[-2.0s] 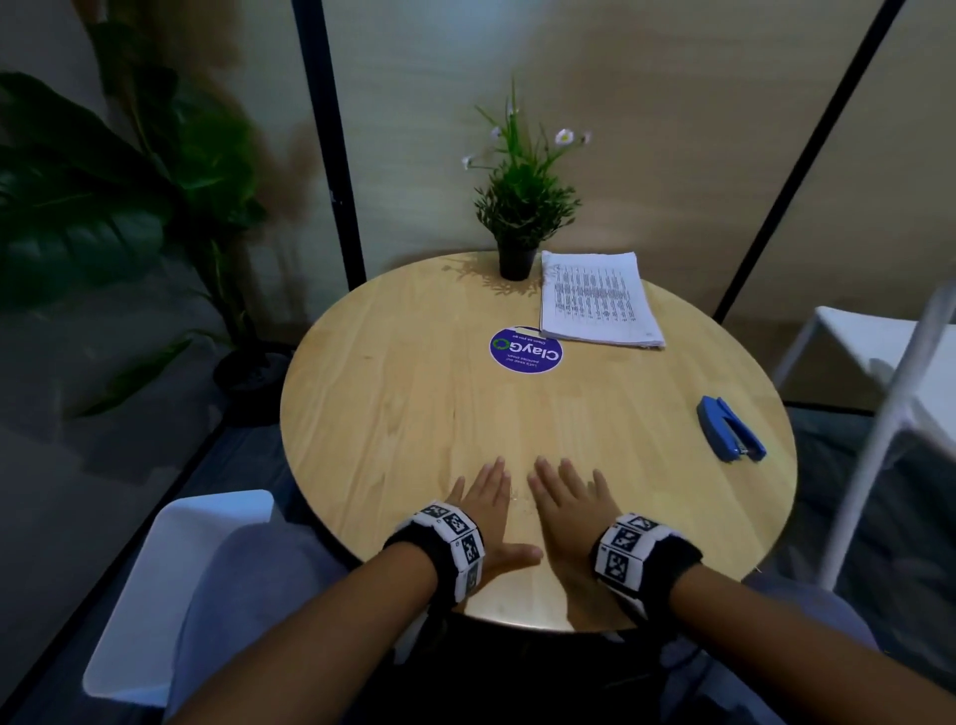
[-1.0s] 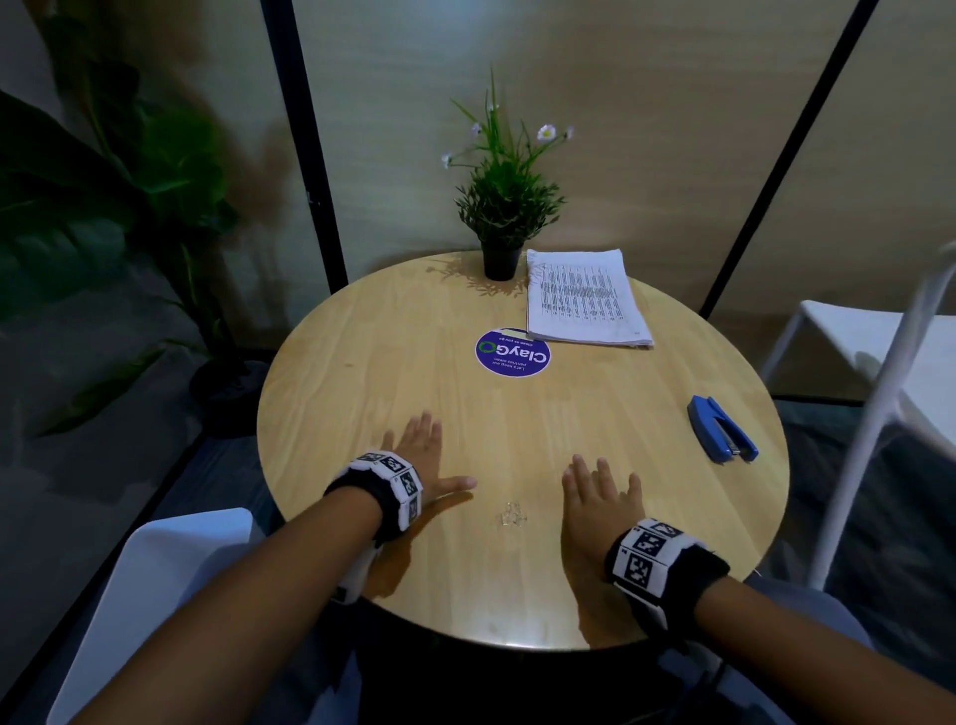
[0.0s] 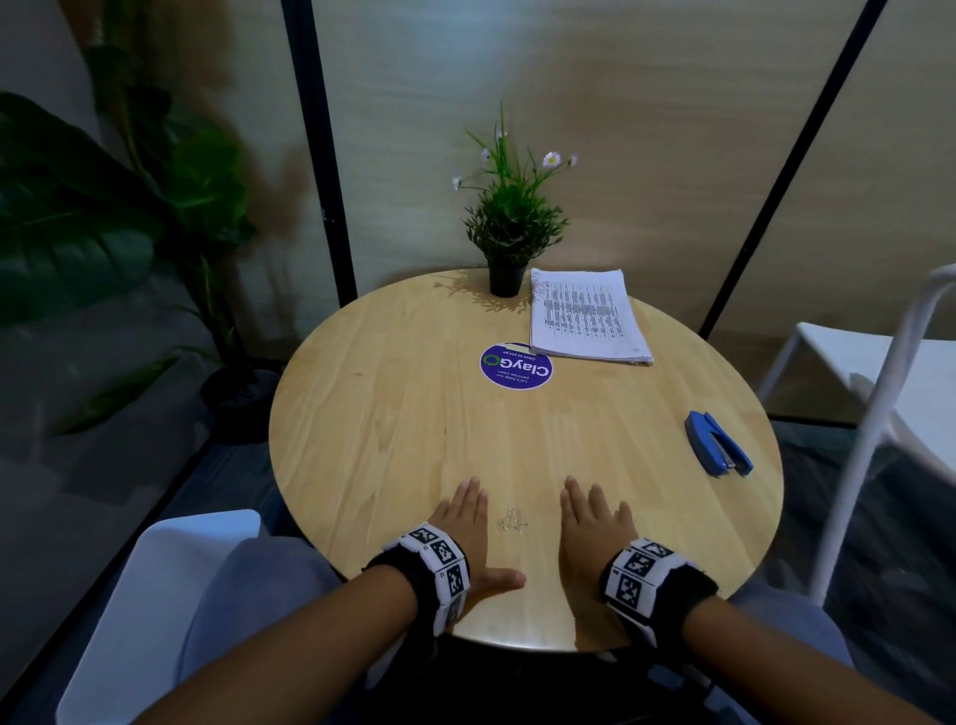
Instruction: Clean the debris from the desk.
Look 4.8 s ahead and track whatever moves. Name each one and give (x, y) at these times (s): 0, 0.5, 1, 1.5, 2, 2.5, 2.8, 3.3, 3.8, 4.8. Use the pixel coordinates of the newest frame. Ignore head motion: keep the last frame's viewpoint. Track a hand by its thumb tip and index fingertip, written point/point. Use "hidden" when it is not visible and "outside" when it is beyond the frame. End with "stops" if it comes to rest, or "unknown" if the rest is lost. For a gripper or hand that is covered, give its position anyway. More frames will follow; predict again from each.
blue stapler: (717, 444) (717, 444) (717, 444) (679, 426) (594, 427) (709, 424) (719, 432) stops
left hand: (521, 578)/(481, 485) (495, 512)/(492, 533) (497, 519)/(509, 536) (494, 502)/(499, 514) (495, 522)/(496, 501) (506, 520)/(505, 477) (507, 495)/(522, 477) (450, 504)/(459, 501) (510, 519)/(515, 535) (479, 502)/(498, 495)
right hand: (571, 560)/(565, 487) (567, 542)/(560, 553) (567, 479)/(567, 473) (681, 450)/(686, 430) (604, 453)/(597, 431) (705, 452)/(721, 434) (592, 493)/(575, 446) (544, 494)/(533, 473) (538, 516)/(518, 530) (508, 526)/(502, 500)

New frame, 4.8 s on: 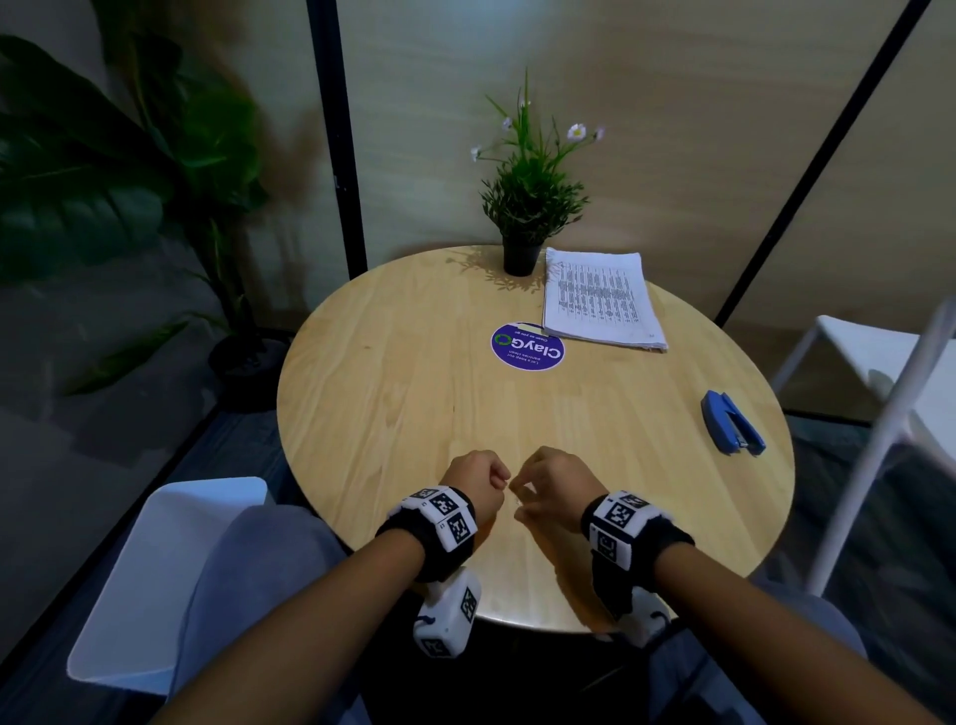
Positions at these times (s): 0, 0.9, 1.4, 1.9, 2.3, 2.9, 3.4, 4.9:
small bunch of loose metal staples: (527, 493) (527, 493) (527, 493) (532, 497) (536, 501) (541, 506) hidden hidden
left hand: (486, 481)/(505, 475) (491, 494)/(504, 478) (524, 500)/(529, 490) (543, 510)/(541, 491) (533, 495)/(544, 496) (534, 504)/(539, 489) (552, 501)/(545, 493) (536, 498)/(531, 495)
right hand: (514, 506)/(509, 480) (523, 511)/(521, 507) (562, 490)/(564, 487) (564, 491)/(565, 490) stops

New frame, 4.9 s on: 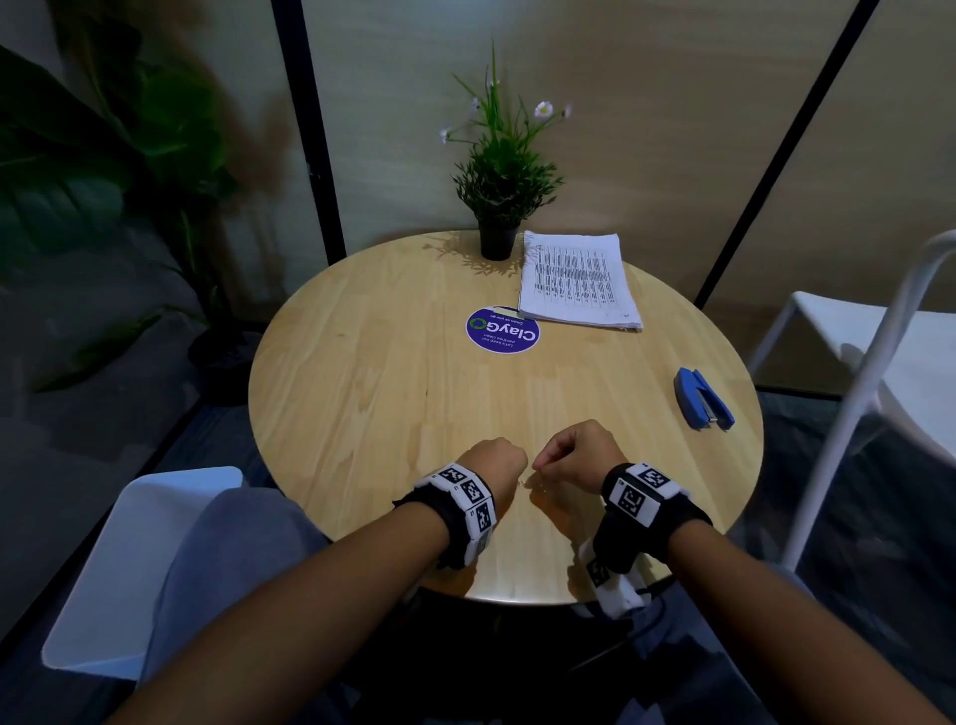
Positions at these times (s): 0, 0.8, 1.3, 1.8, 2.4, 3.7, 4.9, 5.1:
left hand: (507, 477)/(504, 475) (400, 408)/(399, 410) (147, 447)/(142, 445) (121, 483)/(117, 484) (110, 506)/(90, 498) (149, 456)/(170, 406) (523, 538)/(501, 460) (500, 494)/(491, 471)
right hand: (539, 472)/(537, 471) (437, 441)/(429, 437) (161, 424)/(149, 424) (133, 460)/(119, 463) (129, 479)/(113, 473) (206, 415)/(195, 423) (541, 533)/(540, 456) (527, 487)/(521, 471)

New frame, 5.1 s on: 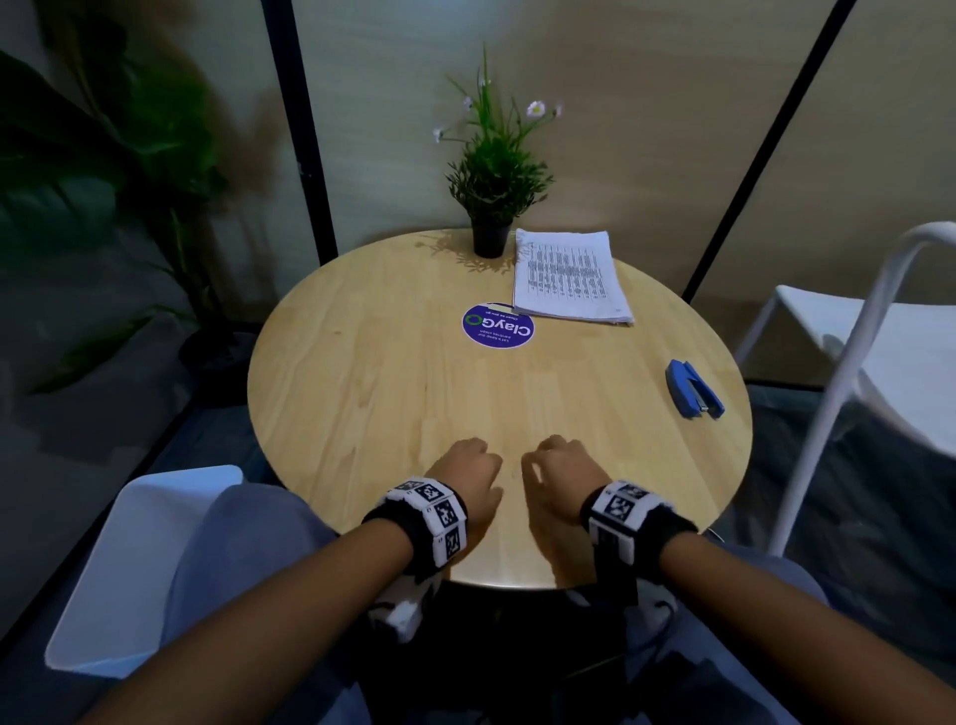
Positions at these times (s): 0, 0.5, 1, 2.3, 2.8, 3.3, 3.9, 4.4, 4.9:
left hand: (503, 484)/(493, 462) (499, 481)/(498, 459) (501, 483)/(501, 464) (527, 486)/(516, 475) (511, 478)/(515, 466) (513, 470)/(508, 471) (503, 487)/(508, 471) (493, 459)/(491, 458) (318, 396)/(317, 407)
right hand: (529, 476)/(522, 461) (517, 480)/(509, 462) (516, 474)/(519, 474) (549, 467)/(550, 472) (546, 468)/(536, 466) (532, 475)/(530, 464) (551, 470)/(554, 464) (554, 459)/(551, 464) (375, 405)/(373, 417)

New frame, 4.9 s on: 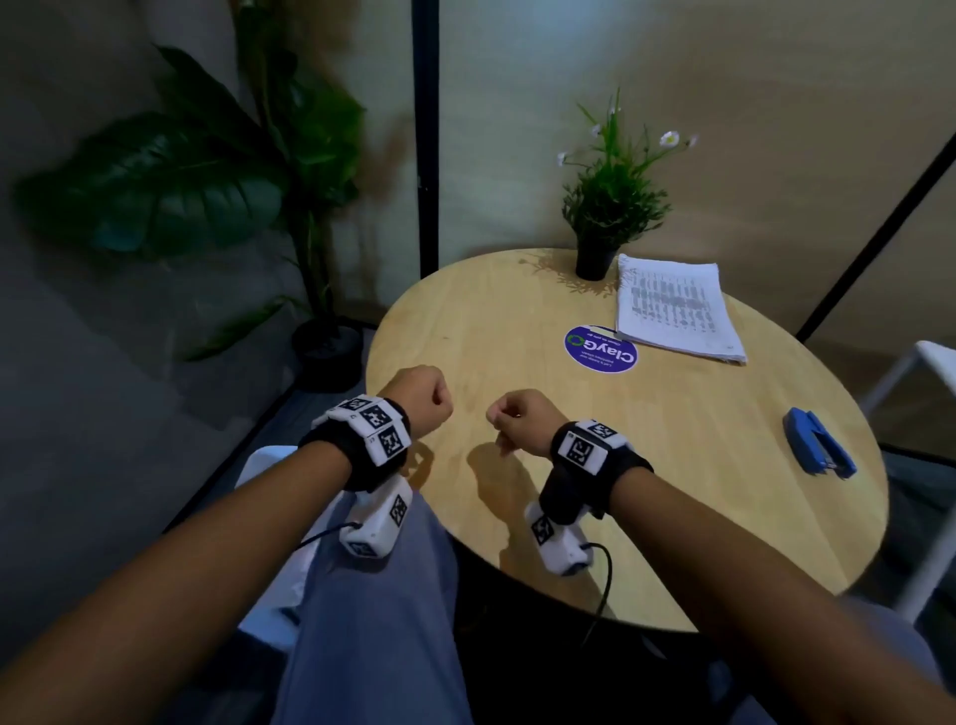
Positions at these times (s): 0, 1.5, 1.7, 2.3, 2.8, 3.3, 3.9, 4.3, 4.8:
left hand: (443, 397)/(441, 406) (258, 456)/(270, 431) (321, 421)/(328, 408) (581, 463)/(586, 451) (607, 481)/(604, 466) (613, 479)/(607, 479) (615, 498)/(607, 482) (622, 502)/(613, 492) (612, 492)/(610, 494)
right hand: (492, 412)/(492, 423) (281, 424)/(267, 414) (379, 409)/(360, 394) (648, 498)/(645, 485) (655, 511)/(653, 498) (650, 504)/(654, 503) (666, 494)/(670, 500) (656, 503)/(654, 499) (666, 495)/(665, 506)

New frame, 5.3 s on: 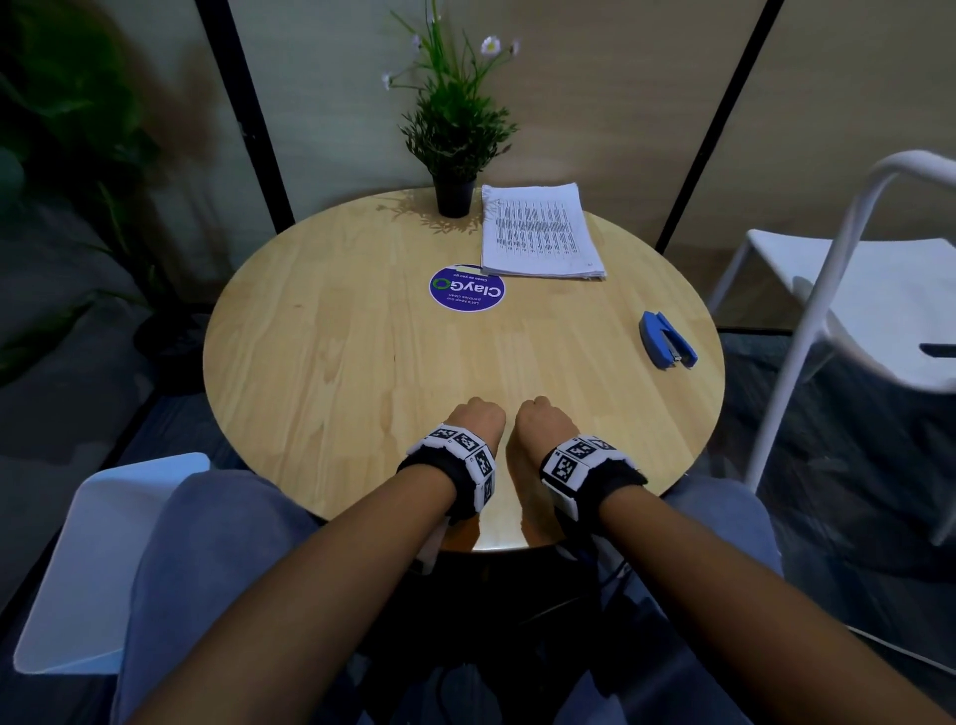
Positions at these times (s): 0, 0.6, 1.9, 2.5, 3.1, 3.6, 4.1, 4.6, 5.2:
left hand: (479, 439)/(481, 428) (436, 407)/(432, 414) (480, 429)/(480, 440) (475, 435)/(474, 454) (381, 364)/(386, 372) (122, 404)/(124, 426) (42, 491)/(49, 506) (75, 518)/(39, 528) (76, 437)/(28, 474)
right hand: (531, 431)/(529, 418) (560, 421)/(564, 424) (536, 426)/(536, 419) (538, 439)/(542, 444) (517, 415)/(514, 429) (226, 387)/(237, 406) (78, 472)/(96, 468) (41, 503)/(78, 476) (102, 442)/(91, 425)

